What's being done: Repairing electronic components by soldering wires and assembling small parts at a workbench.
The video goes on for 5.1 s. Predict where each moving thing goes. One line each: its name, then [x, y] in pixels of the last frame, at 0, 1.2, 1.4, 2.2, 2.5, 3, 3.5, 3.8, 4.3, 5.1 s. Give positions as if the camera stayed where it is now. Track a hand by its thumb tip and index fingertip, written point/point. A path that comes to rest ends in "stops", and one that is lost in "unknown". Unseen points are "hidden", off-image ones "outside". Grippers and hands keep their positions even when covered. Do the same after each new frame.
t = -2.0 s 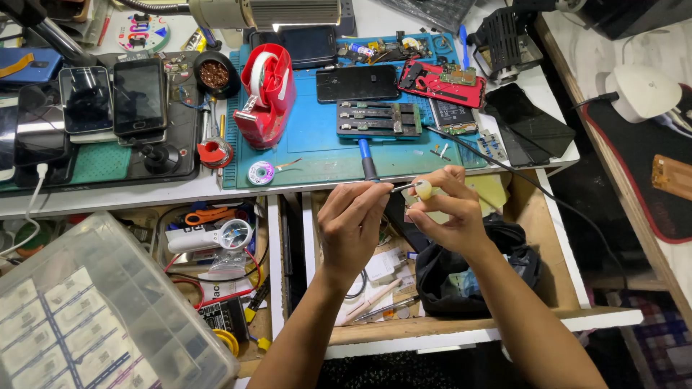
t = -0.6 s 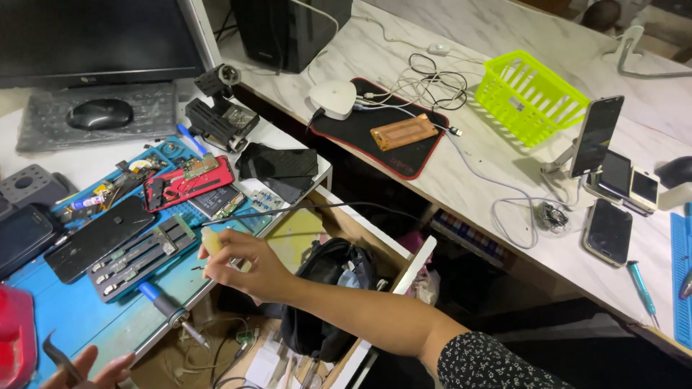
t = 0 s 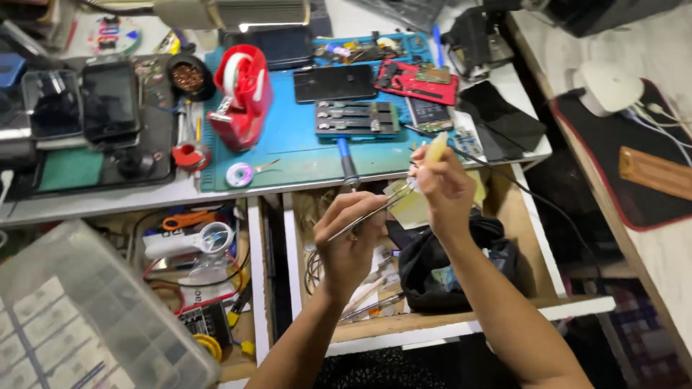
curved metal tweezers: [368, 215] [377, 220] [382, 217] [382, 217] [382, 218] [380, 219] [379, 217] stops
yellow flux syringe: [434, 155] [423, 165] stops
left hand: [382, 209]/[382, 200] [387, 209]/[395, 199] [387, 210]/[398, 199] [387, 212]/[400, 199] [386, 212]/[399, 199] [384, 212]/[398, 201] [386, 212]/[397, 200] [385, 211]/[397, 200] [386, 213]/[398, 201] [384, 207]/[391, 200]
right hand: [417, 172]/[413, 177] [406, 180]/[402, 189] stops

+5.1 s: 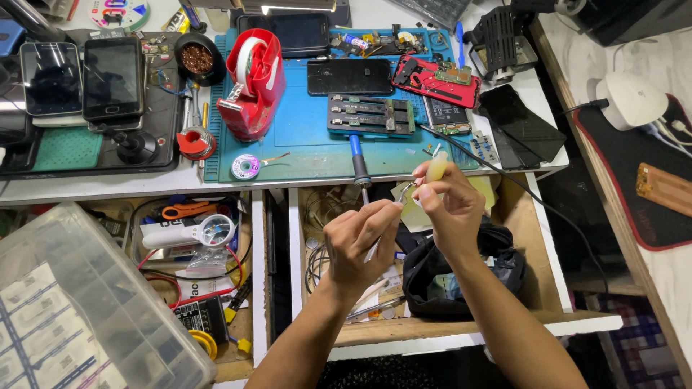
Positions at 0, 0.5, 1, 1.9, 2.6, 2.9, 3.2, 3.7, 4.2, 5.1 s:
curved metal tweezers: [387, 221] [386, 221] [387, 221] [364, 215] [378, 221] stops
left hand: [398, 213]/[406, 207] [396, 213]/[405, 207] [395, 213]/[406, 205] [375, 205]/[382, 200] [390, 210]/[395, 204] stops

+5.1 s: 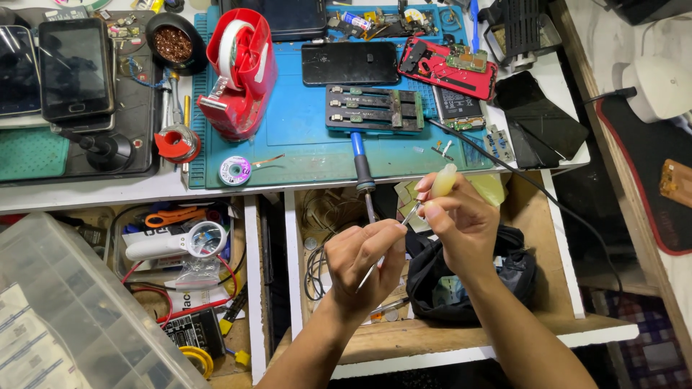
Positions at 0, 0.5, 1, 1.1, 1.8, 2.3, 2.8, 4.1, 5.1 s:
curved metal tweezers: [387, 247] [382, 248] [371, 232] [373, 230] [386, 239] [392, 239] [392, 238] [399, 243] [363, 224]
yellow flux syringe: [442, 185] [449, 178] [478, 167] [472, 172] [460, 173] [454, 179] stops
tiny metal electronic component: [419, 202] [427, 196] [448, 185] [442, 181] [434, 187] [428, 194] stops
left hand: [400, 234]/[408, 229] [395, 237]/[403, 233] [380, 221]/[390, 215] [379, 226]/[387, 209] [398, 230]/[408, 218] [402, 233]/[417, 224] [401, 232]/[416, 224] [409, 237]/[421, 231] [377, 219]/[388, 212]
right hand: [426, 205]/[422, 217] [437, 196]/[430, 209] [454, 181]/[445, 192] [446, 186]/[441, 196] [438, 192]/[430, 201] [433, 197]/[427, 203] [433, 198]/[427, 205] stops

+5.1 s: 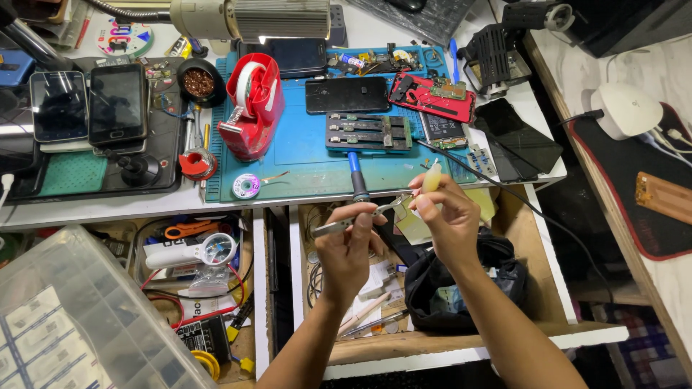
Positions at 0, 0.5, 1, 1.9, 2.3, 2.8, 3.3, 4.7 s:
curved metal tweezers: [355, 220] [356, 213] [356, 212] [356, 212] [353, 213] [326, 185] [265, 162] [292, 151]
yellow flux syringe: [429, 183] [428, 184] [427, 184] [427, 184] [433, 181] [453, 172] [457, 171] [432, 207]
left hand: [366, 215]/[377, 210] [364, 207]/[374, 204] [363, 206]/[373, 203] [363, 207]/[373, 204] [362, 208]/[372, 206] [315, 195]/[324, 174] [256, 166]/[259, 163] [431, 217]/[435, 196]
right hand: [416, 199]/[412, 210] [414, 200]/[409, 212] [413, 202]/[409, 214] [413, 202]/[409, 213] [421, 195]/[415, 206] [443, 180]/[437, 190] [442, 180]/[435, 190] [430, 221]/[434, 235]

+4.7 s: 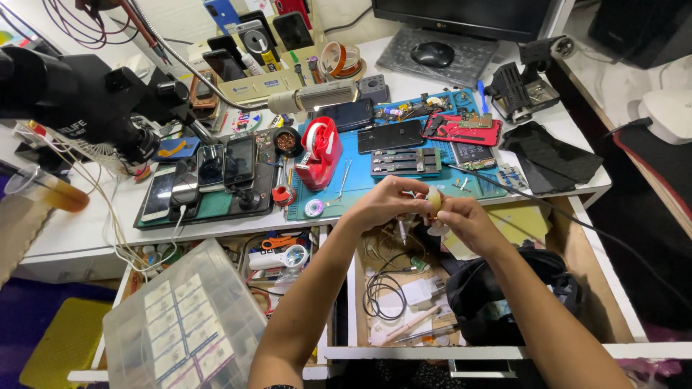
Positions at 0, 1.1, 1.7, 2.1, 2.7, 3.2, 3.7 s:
yellow flux syringe: [435, 204] [344, 159] [352, 162] stops
tiny metal electronic component: hidden hidden [438, 186] [427, 197] [413, 217] [412, 216] [407, 213]
left hand: [433, 211]/[438, 196] [352, 163]/[342, 149] [412, 207]/[412, 204] [413, 206]/[412, 186] [414, 229]/[409, 225] [414, 220]/[416, 219] [387, 205]/[389, 206]
right hand: [434, 214]/[440, 227] [459, 182]/[458, 187] [439, 191]/[438, 198] [427, 201]/[425, 205] [416, 214]/[414, 217] [413, 217]/[411, 216] [413, 214]/[407, 212]

